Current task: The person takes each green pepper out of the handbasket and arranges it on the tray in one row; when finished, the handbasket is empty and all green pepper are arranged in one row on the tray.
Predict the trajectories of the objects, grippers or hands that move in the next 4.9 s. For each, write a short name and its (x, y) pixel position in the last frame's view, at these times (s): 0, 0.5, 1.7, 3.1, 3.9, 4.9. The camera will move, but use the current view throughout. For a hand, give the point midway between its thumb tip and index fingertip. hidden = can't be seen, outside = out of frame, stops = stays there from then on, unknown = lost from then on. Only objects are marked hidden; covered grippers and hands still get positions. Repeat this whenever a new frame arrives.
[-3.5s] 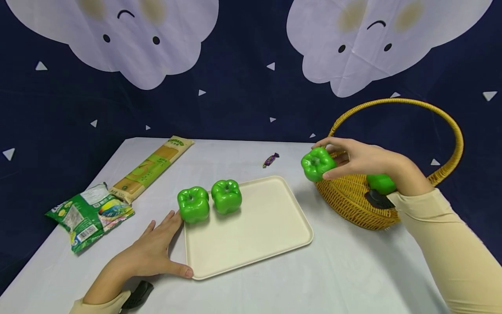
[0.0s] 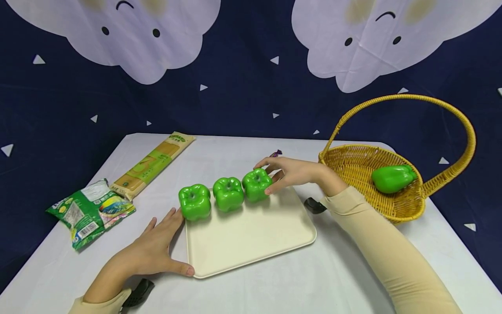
right hand: (261, 182) (259, 182) (280, 175) (352, 166) (380, 176) (382, 175)

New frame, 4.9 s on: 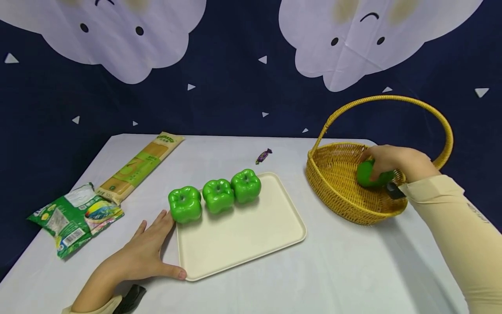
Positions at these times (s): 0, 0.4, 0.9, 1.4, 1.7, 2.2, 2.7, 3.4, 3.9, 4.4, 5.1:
green bell pepper: (373, 174) (373, 174) (376, 176) (371, 175) (366, 172) (360, 169) (353, 164) (342, 158) (320, 157) (297, 161) (282, 166)
right hand: (368, 172) (369, 173) (374, 175) (368, 173) (362, 171) (356, 168) (350, 162) (340, 157) (322, 157) (300, 161) (286, 167)

